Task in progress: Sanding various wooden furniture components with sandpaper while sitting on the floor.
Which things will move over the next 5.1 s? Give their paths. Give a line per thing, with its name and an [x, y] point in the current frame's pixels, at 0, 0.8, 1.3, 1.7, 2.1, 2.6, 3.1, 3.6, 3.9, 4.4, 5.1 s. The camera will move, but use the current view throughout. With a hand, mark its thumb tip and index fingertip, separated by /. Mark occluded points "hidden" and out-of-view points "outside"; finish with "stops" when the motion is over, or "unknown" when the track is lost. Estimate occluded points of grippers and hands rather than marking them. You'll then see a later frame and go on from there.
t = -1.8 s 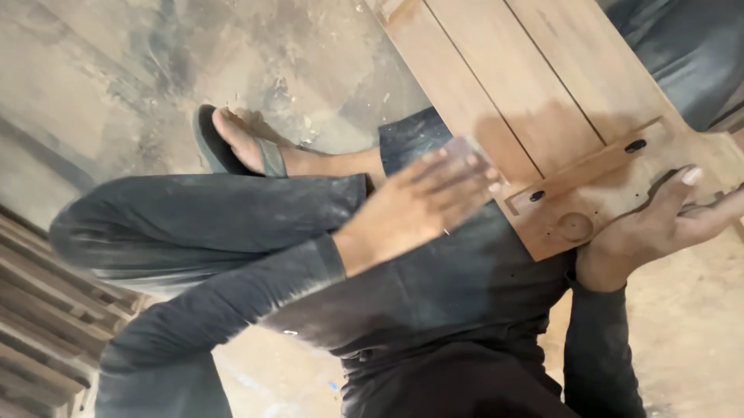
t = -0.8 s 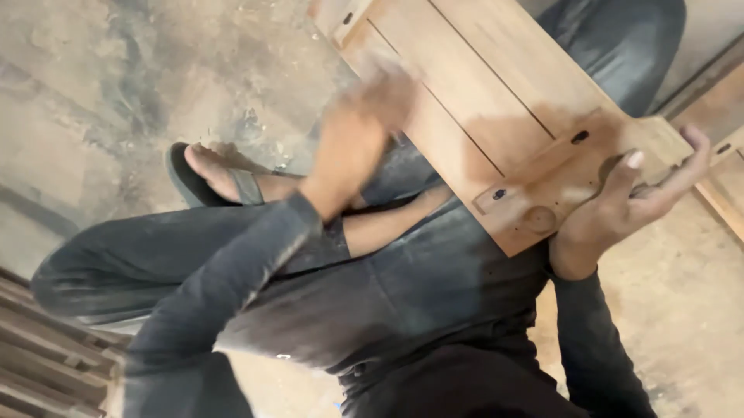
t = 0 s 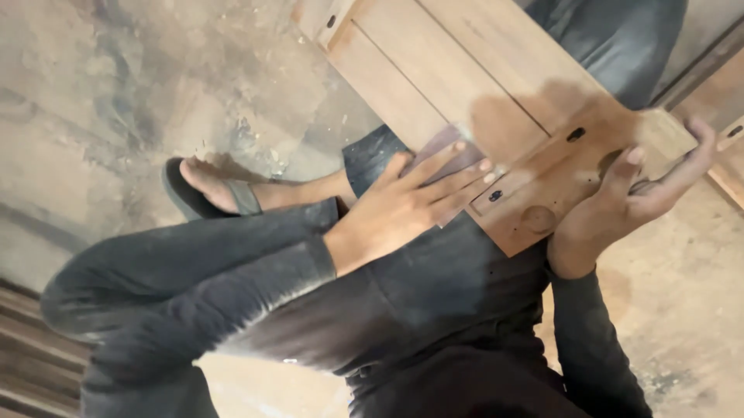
slatted wooden panel: [477, 93] [480, 87] [473, 79] [475, 88] [479, 94] [470, 87] [466, 84] [455, 78] [446, 96] [456, 89] [441, 76]
folded sandpaper: [451, 165] [381, 48] [533, 87] [404, 10] [390, 67] [385, 16] [374, 27] [361, 49] [354, 61] [387, 15] [468, 115]
left hand: [464, 203]/[495, 171] [404, 113]/[424, 67] [471, 108]/[510, 63] [409, 51]/[434, 4] [398, 112]/[420, 84] [431, 79]/outside [373, 54]/[375, 2] [420, 3]/outside [353, 85]/[357, 42] [409, 57]/[423, 21] [451, 134]/[472, 100]
right hand: [641, 145]/[684, 127] [642, 151]/[688, 131] [637, 133]/[682, 112] [636, 141]/[676, 123] [634, 146]/[682, 122] [627, 143]/[668, 119] [628, 142]/[672, 121] [618, 159]/[672, 123] [615, 141]/[661, 112] [613, 143]/[667, 104] [613, 130]/[666, 96]

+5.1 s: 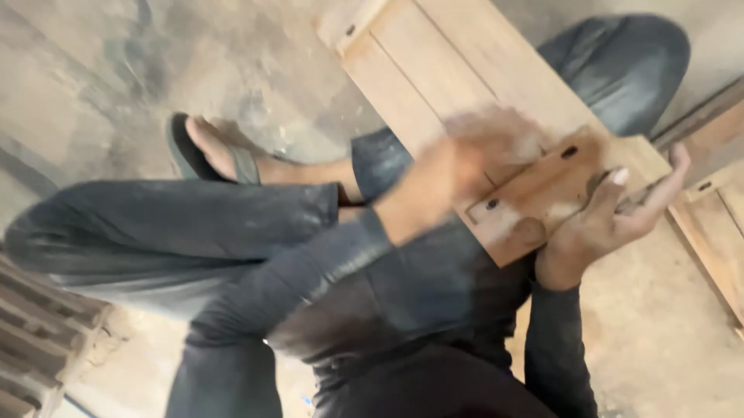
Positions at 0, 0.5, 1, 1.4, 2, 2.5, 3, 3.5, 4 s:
slatted wooden panel: [474, 93] [475, 101] [457, 95] [509, 69] [604, 129] [610, 181] [598, 183] [598, 179] [590, 175]
folded sandpaper: [494, 134] [460, 172] [320, 121] [289, 132] [405, 138] [424, 134] [430, 160] [445, 111] [431, 98]
left hand: [475, 148]/[500, 121] [449, 206]/[464, 141] [311, 127]/[312, 95] [294, 159]/[280, 123] [400, 183]/[420, 149] [434, 182]/[455, 126] [441, 195]/[465, 138] [435, 152]/[482, 101] [425, 129]/[466, 80]
right hand: [626, 168]/[674, 145] [631, 172]/[700, 158] [450, 27]/outside [552, 40]/outside [641, 216]/[622, 201] [549, 228]/[520, 258] [539, 59]/[541, 80] [529, 58]/[527, 76] [526, 60]/[531, 85]

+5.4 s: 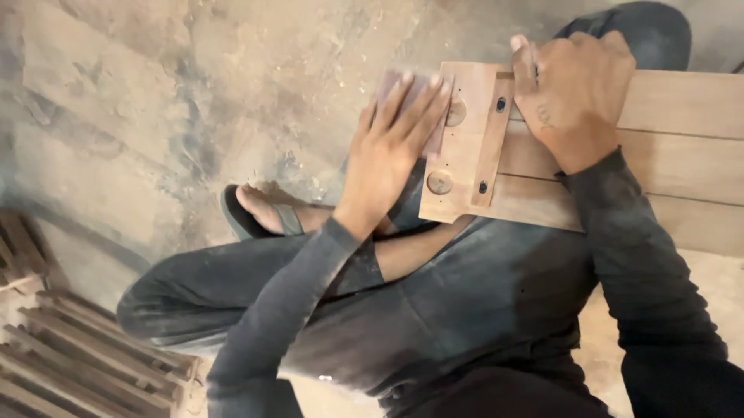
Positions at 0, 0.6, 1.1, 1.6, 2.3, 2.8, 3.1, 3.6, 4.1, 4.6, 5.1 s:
slatted wooden panel: [628, 157] [626, 162] [567, 161] [642, 156] [645, 166] [644, 159] [640, 162] [630, 152] [622, 152] [615, 150] [617, 139]
folded sandpaper: [413, 114] [458, 84] [416, 186] [436, 165] [434, 118] [451, 111] [443, 163] [447, 159] [437, 174] [427, 200] [403, 164]
left hand: [424, 135]/[444, 84] [462, 127]/[490, 69] [438, 221]/[449, 163] [465, 199]/[470, 135] [446, 153]/[462, 99] [462, 154]/[484, 96] [474, 202]/[479, 140] [471, 191]/[481, 135] [458, 211]/[467, 160] [434, 227]/[451, 182] [436, 191]/[428, 142]
right hand: [533, 60]/[544, 78] [520, 57]/[533, 76] [527, 48]/[544, 81] [575, 25]/[584, 65] [567, 45]/[569, 73] [565, 27]/[570, 75] [565, 41]/[566, 73] [568, 43]/[579, 48] [566, 58]/[595, 37] [556, 77]/[593, 35] [563, 73]/[596, 31]

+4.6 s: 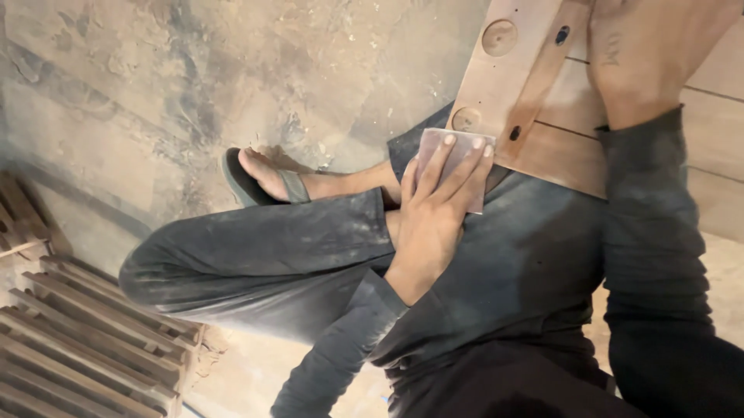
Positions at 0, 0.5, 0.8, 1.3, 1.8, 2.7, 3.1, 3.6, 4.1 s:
slatted wooden panel: [663, 116] [669, 103] [665, 95] [670, 104] [677, 103] [685, 108] [698, 109] [690, 98] [683, 96]
folded sandpaper: [455, 168] [431, 127] [418, 147] [438, 152] [457, 153] [488, 95] [534, 79] outside outside
left hand: [460, 198]/[483, 148] [465, 159]/[461, 102] [440, 167]/[445, 119] [459, 174]/[470, 127] [471, 179]/[493, 133] [511, 171]/[519, 97] [545, 86]/[542, 20] outside/[558, 2] [553, 6]/outside
right hand: [604, 31]/outside [614, 26]/outside [633, 27]/outside [637, 33]/outside [616, 6]/outside outside outside outside outside

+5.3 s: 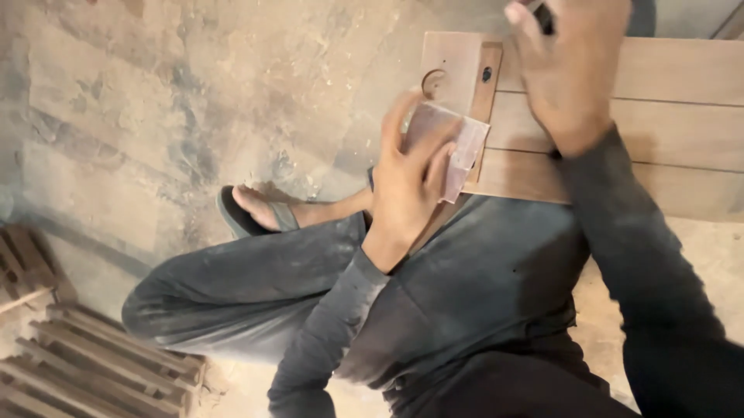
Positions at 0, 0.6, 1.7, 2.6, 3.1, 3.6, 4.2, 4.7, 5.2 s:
slatted wooden panel: [610, 122] [602, 120] [589, 79] [575, 76] [573, 75] [575, 134] [586, 145] [584, 147] [575, 149]
folded sandpaper: [448, 147] [447, 161] [427, 77] [453, 171] [416, 70] [424, 104] [431, 121] [459, 62] [440, 80]
left hand: [442, 159]/[436, 114] [442, 195]/[472, 134] [428, 116]/[459, 60] [438, 190]/[474, 153] [416, 102]/[438, 43] [457, 121]/[441, 108] [462, 125]/[400, 81] [470, 51]/[455, 34] [456, 81]/[433, 56]
right hand: [528, 30]/[541, 24] [670, 196]/[647, 191] [705, 82]/[707, 61] [681, 93]/[670, 61] [669, 101]/[658, 83] [609, 192]/[623, 169] [606, 202]/[612, 180] [583, 207]/[589, 195] [584, 209]/[593, 199]

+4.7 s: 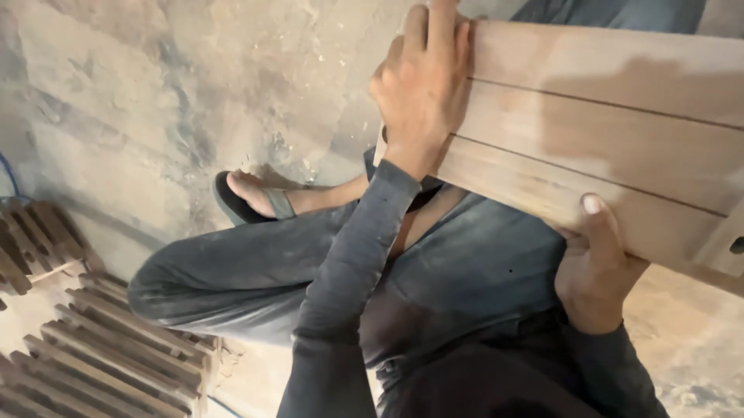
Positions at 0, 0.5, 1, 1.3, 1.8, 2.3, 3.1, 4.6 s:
slatted wooden panel: [593, 134] [583, 135] [580, 134] [582, 133] [571, 147] [561, 140] [558, 131] [583, 79]
folded sandpaper: [448, 41] [426, 61] [411, 146] [422, 39] [458, 142] [451, 100] [362, 155] [407, 162]
left hand: [460, 26]/[441, 8] [445, 62]/[417, 34] [430, 138]/[407, 117] [437, 52]/[410, 16] [495, 165]/[505, 117] [511, 117]/[498, 53] [358, 162]/[354, 134] [429, 185]/[437, 165]
right hand: [588, 202]/[596, 188] [590, 203]/[600, 192] [593, 210]/[602, 206] [594, 196]/[618, 175] [589, 207]/[625, 175] [580, 205]/[622, 169] [589, 198]/[606, 164] [691, 126]/[714, 113]

